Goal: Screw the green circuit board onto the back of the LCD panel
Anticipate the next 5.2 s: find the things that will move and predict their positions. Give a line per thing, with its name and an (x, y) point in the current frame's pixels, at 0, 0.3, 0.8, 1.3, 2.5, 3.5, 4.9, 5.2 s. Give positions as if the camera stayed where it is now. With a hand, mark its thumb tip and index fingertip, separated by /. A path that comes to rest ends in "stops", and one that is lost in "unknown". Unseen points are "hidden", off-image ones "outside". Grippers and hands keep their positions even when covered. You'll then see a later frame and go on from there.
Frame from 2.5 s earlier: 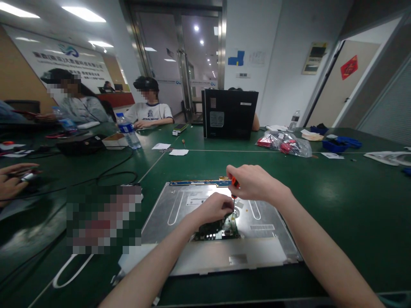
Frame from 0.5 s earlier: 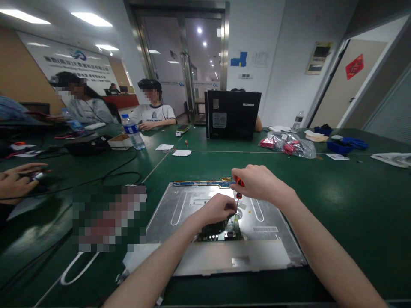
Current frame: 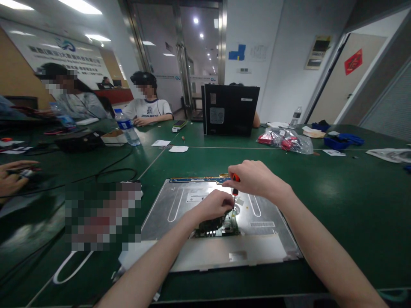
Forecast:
right hand: (225, 183)/(235, 181) (228, 185)/(235, 179) (226, 184)/(237, 179) (227, 183)/(236, 178) (233, 183)/(234, 178) (235, 183)/(235, 179) (233, 186)/(235, 179) (233, 179)/(237, 178)

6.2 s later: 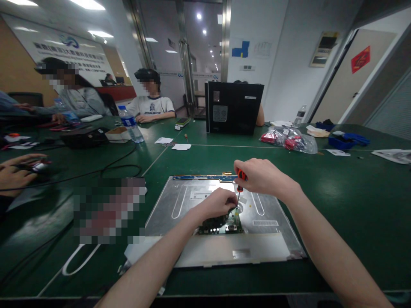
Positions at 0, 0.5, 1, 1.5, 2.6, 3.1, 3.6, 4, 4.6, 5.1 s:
right hand: (239, 178)/(239, 176) (239, 178)/(239, 174) (237, 178)/(239, 176) (238, 179)/(238, 175) (234, 180)/(239, 175) (233, 181)/(240, 177) (233, 178)/(241, 178) (231, 179)/(241, 179) (235, 182)/(238, 176) (237, 181)/(236, 176)

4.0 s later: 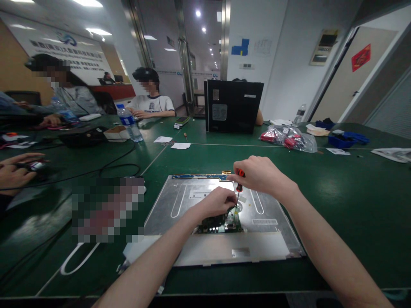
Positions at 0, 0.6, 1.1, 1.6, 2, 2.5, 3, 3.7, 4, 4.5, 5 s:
right hand: (230, 178)/(240, 178) (234, 181)/(237, 175) (236, 180)/(236, 175) (237, 181)/(236, 176) (232, 180)/(241, 178) (240, 178)/(238, 177) (240, 179)/(238, 179) (241, 182)/(237, 178) (234, 181)/(238, 179) (238, 182)/(233, 180) (240, 184)/(235, 179)

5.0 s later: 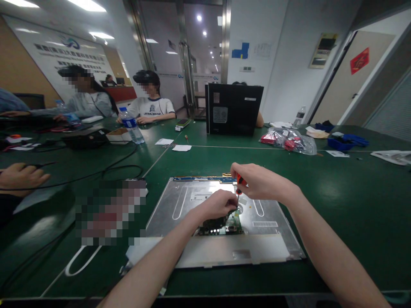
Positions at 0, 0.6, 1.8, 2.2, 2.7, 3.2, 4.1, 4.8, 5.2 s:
right hand: (241, 186)/(235, 181) (234, 183)/(237, 176) (240, 184)/(235, 178) (241, 183)/(238, 178) (240, 185)/(236, 179) (239, 185)/(235, 180) (233, 184)/(235, 177) stops

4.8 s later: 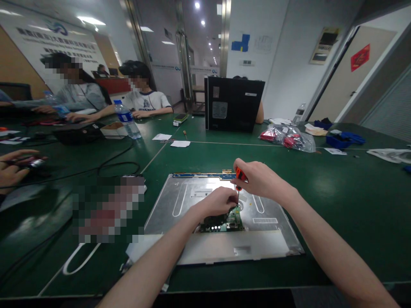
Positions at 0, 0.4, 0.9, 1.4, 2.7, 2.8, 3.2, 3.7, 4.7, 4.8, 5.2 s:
right hand: (234, 181)/(236, 173) (233, 182)/(237, 174) (239, 182)/(239, 177) (234, 180)/(242, 174) (237, 181)/(241, 176) (236, 181)/(243, 175) (242, 182)/(241, 179) (240, 180)/(241, 177) (242, 182)/(239, 179) (241, 181)/(239, 178) (236, 182)/(243, 178)

